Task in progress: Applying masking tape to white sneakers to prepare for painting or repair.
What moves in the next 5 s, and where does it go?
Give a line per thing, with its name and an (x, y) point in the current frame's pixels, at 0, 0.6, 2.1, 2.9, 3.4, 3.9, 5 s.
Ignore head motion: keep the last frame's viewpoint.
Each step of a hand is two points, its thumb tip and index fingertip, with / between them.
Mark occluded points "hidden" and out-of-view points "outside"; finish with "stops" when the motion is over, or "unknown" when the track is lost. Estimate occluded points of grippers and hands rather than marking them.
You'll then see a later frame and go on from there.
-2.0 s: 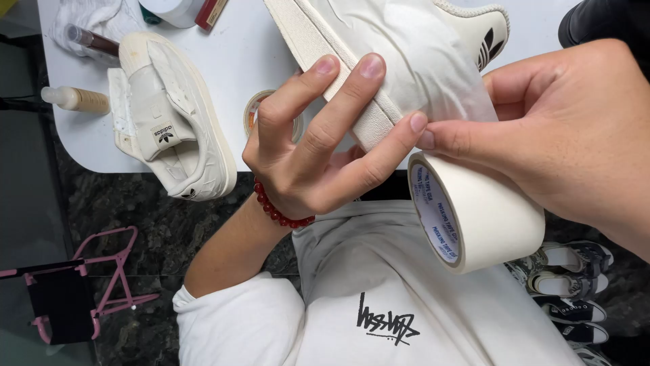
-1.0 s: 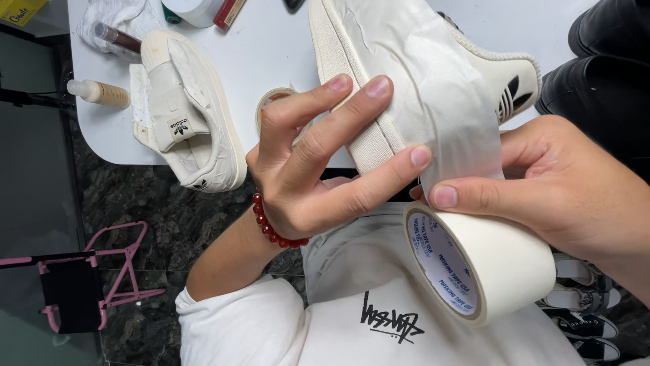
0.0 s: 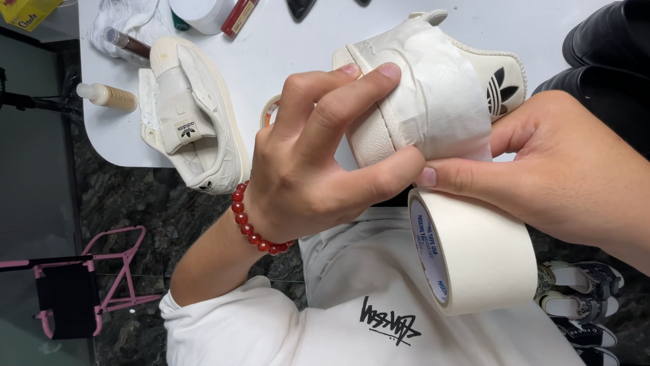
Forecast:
white Adidas sneaker: (427, 91) (432, 82) (406, 88) (391, 79) (391, 71) (366, 60) (371, 74)
wide masking tape roll: (472, 250) (470, 231) (445, 237) (432, 222) (408, 208) (391, 181) (427, 190)
left hand: (402, 156)/(416, 154) (402, 147)/(414, 116) (353, 156)/(385, 147) (337, 146)/(377, 126) (359, 140)/(392, 130) (336, 126)/(365, 104) (320, 122)/(355, 102)
right hand: (422, 177)/(434, 186) (432, 157)/(438, 159) (417, 161)/(422, 157) (396, 145)/(418, 149) (409, 136)/(420, 132) (475, 229)/(464, 94) (418, 235)/(415, 198)

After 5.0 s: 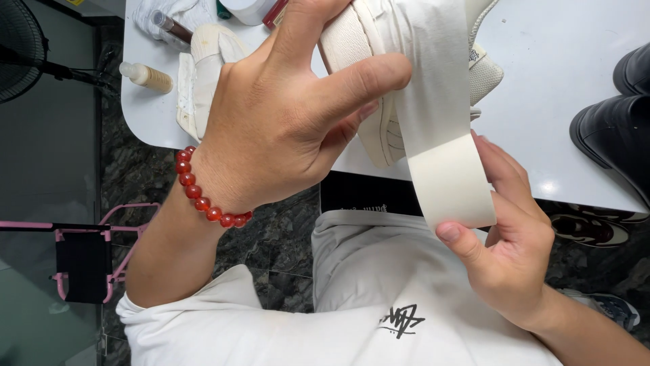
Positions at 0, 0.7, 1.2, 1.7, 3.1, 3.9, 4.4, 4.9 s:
white Adidas sneaker: (411, 61) (428, 75) (438, 80) (435, 73) (417, 57) (403, 68) stops
wide masking tape roll: (452, 185) (438, 217) (417, 212) (445, 222) (430, 185) (451, 209) (418, 200) (405, 192)
left hand: (354, 107)/(395, 86) (400, 113)/(375, 47) (402, 138)/(393, 61) (393, 132)/(382, 52) (409, 88)/(364, 16) (389, 114)/(337, 23) (400, 101)/(339, 27) (410, 103)/(346, 10)
right hand: (439, 228)/(438, 193) (468, 180)/(484, 145) (438, 172)/(449, 145) (434, 152)/(441, 144) (419, 116)/(424, 116) (421, 125)/(420, 127) (407, 121)/(417, 127) (412, 111)/(417, 117)

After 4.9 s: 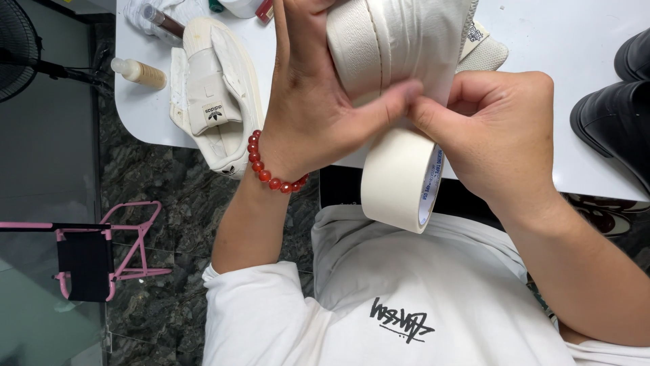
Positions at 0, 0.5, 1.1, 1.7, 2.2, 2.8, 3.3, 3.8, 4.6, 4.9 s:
white Adidas sneaker: (404, 51) (399, 53) (397, 58) (398, 52) (400, 55) (396, 71) (388, 75) (369, 16) (397, 18) (403, 23)
wide masking tape roll: (402, 181) (416, 182) (411, 177) (402, 171) (421, 171) (443, 186) (426, 195) (431, 141) (467, 169) (466, 125)
left hand: (411, 89)/outside (384, 88)/outside (373, 95)/outside (388, 91)/outside (382, 85)/outside (412, 64)/outside (399, 74)/(340, 12) (368, 13)/outside (396, 20)/outside (389, 18)/outside
right hand: (413, 98)/(418, 105) (417, 123)/(403, 124) (412, 108)/(409, 117) (407, 100)/(408, 111) (414, 101)/(410, 109) (418, 120)/(423, 123) (410, 136)/(428, 150) (420, 199)/(431, 172) (444, 174)/(473, 115) (429, 135)/(466, 96)

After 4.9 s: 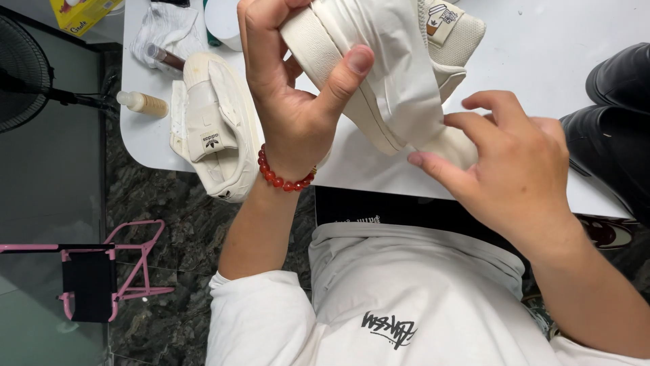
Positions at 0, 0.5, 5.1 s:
wide masking tape roll: (447, 150) (433, 198) (431, 195)
left hand: (368, 63)/(312, 14) (348, 50)/(297, 21) unknown
right hand: (413, 161)/(446, 124) (440, 136)/(436, 111) (392, 123)/(401, 125)

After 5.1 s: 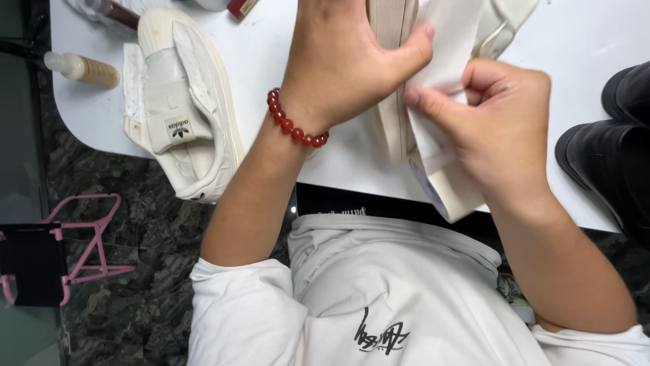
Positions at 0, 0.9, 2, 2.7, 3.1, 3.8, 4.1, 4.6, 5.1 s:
white Adidas sneaker: hidden (460, 194) (451, 207) stops
wide masking tape roll: (449, 186) (500, 335) (490, 349) (492, 346) (488, 348) (494, 354) (492, 352) (495, 357) (498, 358)
right hand: (413, 94)/(423, 96) (452, 235)/(451, 237) (436, 250)/(441, 260) (441, 253)/(438, 253) (435, 256)/(440, 255) (441, 267)/(440, 263) (437, 264)/(442, 268) (457, 271)/(456, 266) (458, 275)/(453, 262)

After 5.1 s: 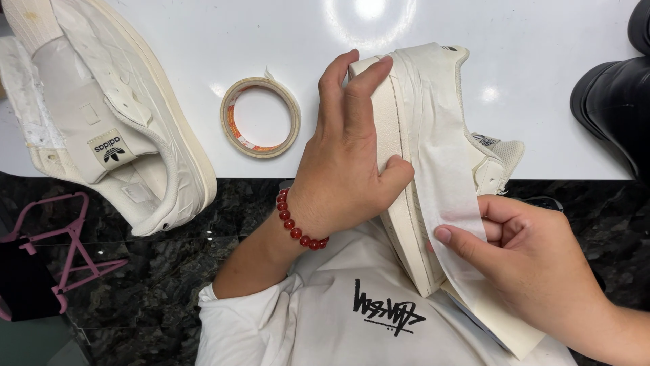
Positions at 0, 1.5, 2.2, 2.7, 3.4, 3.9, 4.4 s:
white Adidas sneaker: (432, 165) (427, 162) (476, 103) (467, 117) (462, 122) (459, 116) (457, 126)
wide masking tape roll: (496, 321) (473, 351) (367, 266) (376, 263) (392, 265) (401, 260) (417, 267)
left hand: (392, 158)/(378, 57) outside/(457, 315) (375, 248)/(389, 225) (389, 277)/(406, 232) (415, 271)/(424, 242) (420, 261)/(425, 253) (420, 250)/(422, 264)
right hand: (448, 237)/(441, 221) (527, 178)/(543, 149) (532, 84)/(513, 48) (580, 106)/(599, 97) (505, 118)/(498, 91) (491, 129)/(495, 96) (475, 141)/(481, 101)

